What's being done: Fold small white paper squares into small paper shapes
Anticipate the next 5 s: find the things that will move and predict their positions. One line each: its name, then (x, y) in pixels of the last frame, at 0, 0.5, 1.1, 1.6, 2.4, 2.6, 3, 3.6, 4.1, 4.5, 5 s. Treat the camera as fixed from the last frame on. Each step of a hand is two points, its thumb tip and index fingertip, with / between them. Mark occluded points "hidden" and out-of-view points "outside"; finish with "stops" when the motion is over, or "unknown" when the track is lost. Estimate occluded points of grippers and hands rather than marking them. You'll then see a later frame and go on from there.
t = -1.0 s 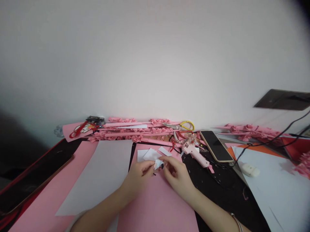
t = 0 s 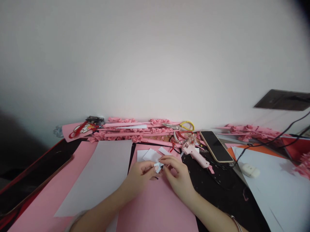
small folded white paper piece: (158, 167) (156, 166) (155, 167) (156, 167) (160, 175) (160, 175) (160, 170) (159, 167) stops
left hand: (159, 167)/(164, 169) (157, 162)/(162, 165) (158, 162)/(162, 165) (158, 164)/(161, 167) (162, 174)/(164, 179) (162, 174)/(164, 180) (159, 169)/(160, 172) (156, 167)/(162, 165) (156, 170)/(164, 163) (152, 170)/(162, 162) (153, 169)/(161, 161)
right hand: (165, 166)/(159, 164) (164, 173)/(157, 162) (164, 175)/(156, 162) (164, 172)/(157, 162) (163, 167)/(167, 177) (162, 167)/(166, 177) (164, 166)/(167, 175) (165, 171)/(168, 177) (164, 172)/(167, 178) (163, 175)/(165, 181) (163, 173)/(163, 178)

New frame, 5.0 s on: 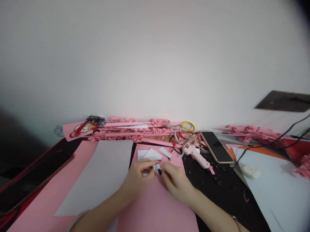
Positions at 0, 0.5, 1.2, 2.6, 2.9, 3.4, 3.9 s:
left hand: (154, 169)/(162, 161) (157, 162)/(158, 181) (158, 167)/(156, 184) (159, 169)/(156, 178) (160, 169)/(159, 179) (159, 166)/(162, 171) (160, 167)/(164, 172)
right hand: (164, 173)/(163, 179) (164, 172)/(163, 180) (162, 171)/(164, 180) (162, 169)/(164, 178) (163, 167)/(166, 177) (166, 166)/(165, 165) (162, 170)/(164, 167)

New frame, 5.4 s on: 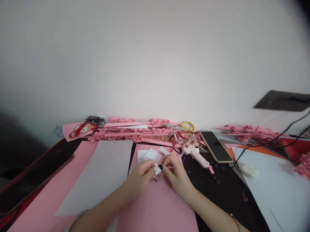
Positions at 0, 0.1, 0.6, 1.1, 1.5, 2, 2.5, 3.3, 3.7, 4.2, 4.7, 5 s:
right hand: (162, 166)/(165, 169) (162, 166)/(165, 170) (164, 164)/(166, 169) (165, 166)/(167, 170) (164, 166)/(166, 172) (161, 167)/(165, 175) (165, 165)/(167, 172) (162, 165)/(167, 170) (164, 168)/(167, 176) (163, 170)/(161, 172) (168, 163)/(167, 168) (162, 164)/(166, 173)

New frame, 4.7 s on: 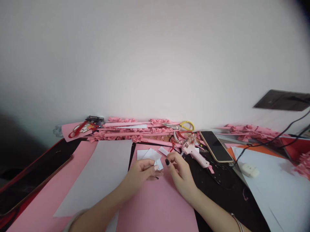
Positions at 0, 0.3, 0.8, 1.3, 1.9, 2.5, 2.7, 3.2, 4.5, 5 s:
small folded white paper piece: (158, 165) (159, 169) (159, 169) (159, 170) (159, 169) (159, 168) (160, 167) (159, 172) stops
left hand: (159, 166)/(162, 168) (161, 169)/(163, 171) (160, 169)/(159, 161) (160, 169)/(159, 160) (160, 169)/(159, 160) (159, 168)/(159, 157) (159, 167)/(159, 157) (162, 176)/(162, 164) (159, 174)/(159, 171) (159, 169)/(160, 169)
right hand: (168, 163)/(167, 168) (162, 164)/(166, 173) (162, 166)/(167, 173) (161, 168)/(166, 174) (162, 168)/(165, 173) (163, 165)/(165, 172) (164, 165)/(163, 172) (161, 170)/(166, 175) (161, 168)/(163, 175) (162, 167)/(164, 173)

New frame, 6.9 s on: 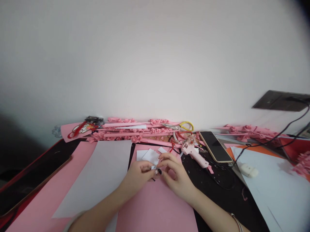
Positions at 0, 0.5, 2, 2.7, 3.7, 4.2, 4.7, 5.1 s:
small folded white paper piece: (155, 169) (155, 170) (156, 170) (159, 181) (158, 175) (159, 165) (156, 166) (156, 167)
left hand: (159, 170)/(159, 173) (159, 169)/(157, 175) (160, 171)/(163, 173) (163, 184)/(163, 189) (157, 183)/(156, 184) (157, 168)/(158, 166) (156, 163)/(158, 172) (157, 163)/(158, 173)
right hand: (165, 171)/(157, 169) (164, 175)/(156, 171) (165, 171)/(158, 172) (159, 175)/(165, 184) (160, 179)/(167, 182) (164, 164)/(165, 174) (164, 167)/(162, 168) (164, 169)/(154, 162)

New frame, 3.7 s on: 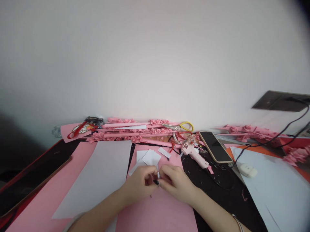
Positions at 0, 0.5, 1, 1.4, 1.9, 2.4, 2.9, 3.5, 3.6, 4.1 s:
small folded white paper piece: (158, 176) (159, 165) (156, 167) (156, 168) (154, 167) (153, 166) (154, 167) (158, 172) stops
left hand: (157, 184)/(156, 185) (157, 169)/(158, 166) (156, 164)/(158, 173) (157, 164)/(158, 174) (155, 162)/(157, 172) (155, 161)/(159, 168) (155, 163)/(159, 169) (159, 166)/(160, 179) (159, 167)/(160, 180) (162, 176)/(161, 181)
right hand: (160, 180)/(167, 183) (164, 165)/(165, 175) (164, 167)/(162, 169) (164, 169)/(154, 162) (164, 170)/(155, 166) (164, 175)/(154, 167) (164, 177)/(153, 169) (163, 168)/(163, 172) (162, 169)/(165, 179) (162, 171)/(167, 182)

